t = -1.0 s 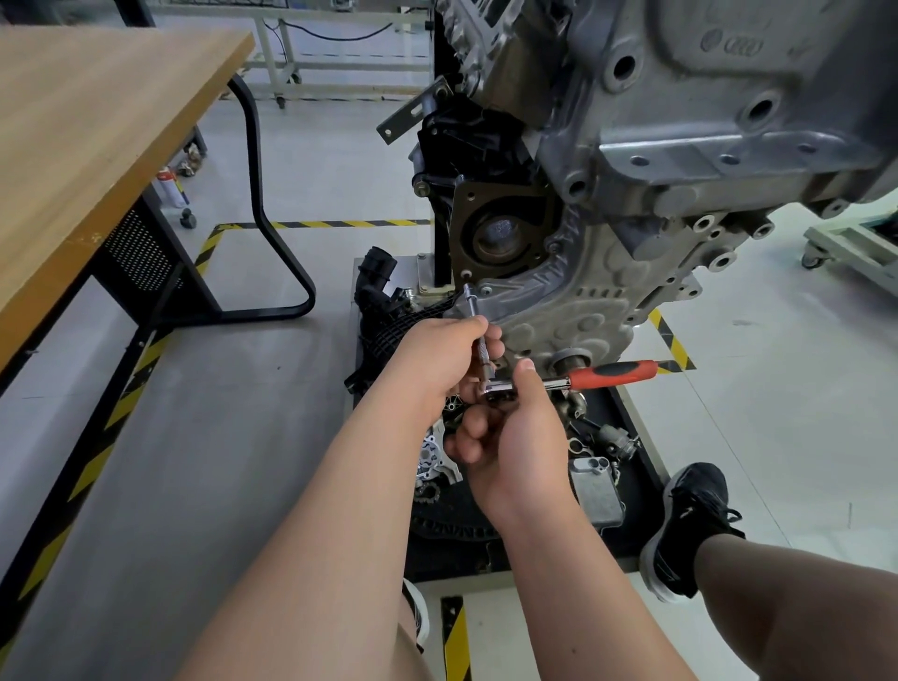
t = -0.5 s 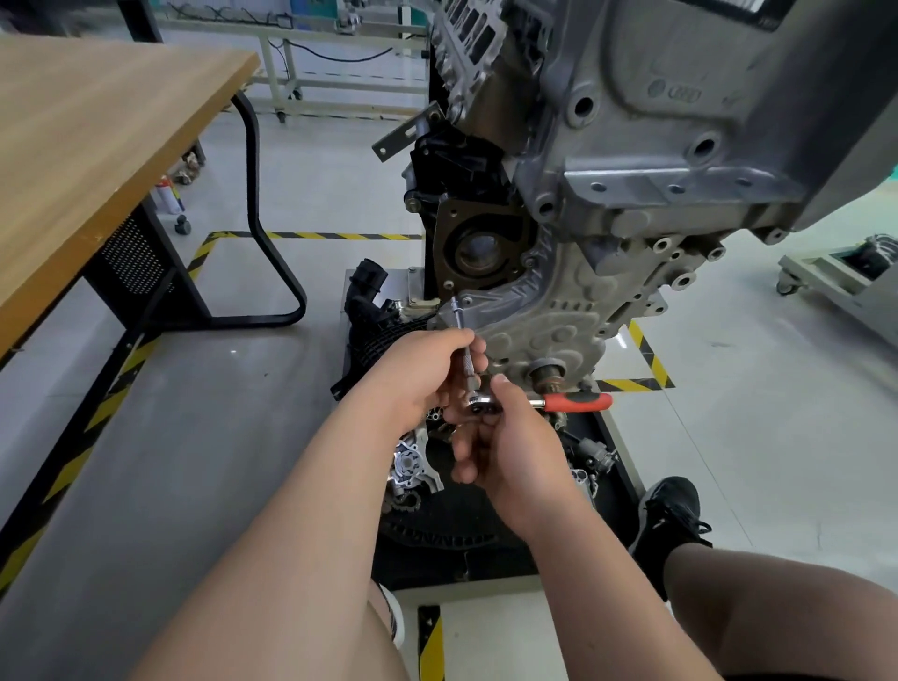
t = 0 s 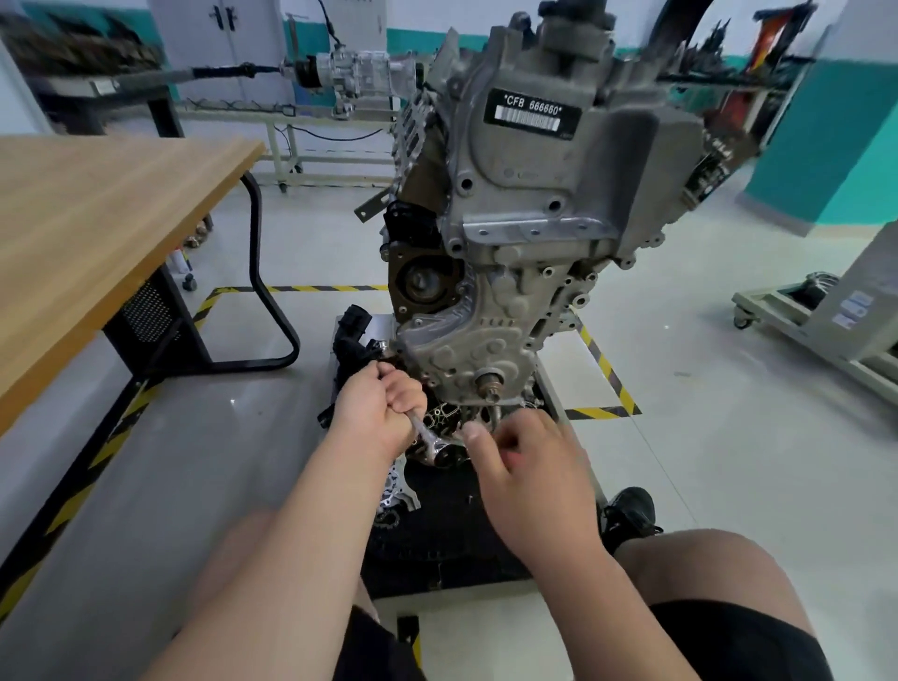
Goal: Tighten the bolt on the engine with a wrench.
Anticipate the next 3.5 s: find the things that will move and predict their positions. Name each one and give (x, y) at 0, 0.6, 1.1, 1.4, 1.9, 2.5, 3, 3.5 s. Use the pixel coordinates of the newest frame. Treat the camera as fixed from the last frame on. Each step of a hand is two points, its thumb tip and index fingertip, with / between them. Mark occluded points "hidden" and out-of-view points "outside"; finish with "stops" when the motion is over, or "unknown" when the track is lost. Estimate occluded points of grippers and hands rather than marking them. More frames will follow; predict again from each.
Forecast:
ratchet wrench with red handle: (484, 449) (495, 468) (500, 422) (521, 399) (234, 372) outside outside outside
metal socket extension bar: (417, 424) (453, 424) (455, 400) (333, 373) (100, 322) outside outside outside
left hand: (387, 360)/(388, 370) (440, 373)/(426, 378) (429, 343)/(444, 356) (373, 340)/(389, 344) (66, 269)/(90, 296) outside outside outside
right hand: (470, 422)/(489, 454) (487, 459)/(486, 488) (465, 418)/(497, 450) (480, 385)/(505, 421) (163, 306)/(161, 315) outside outside outside

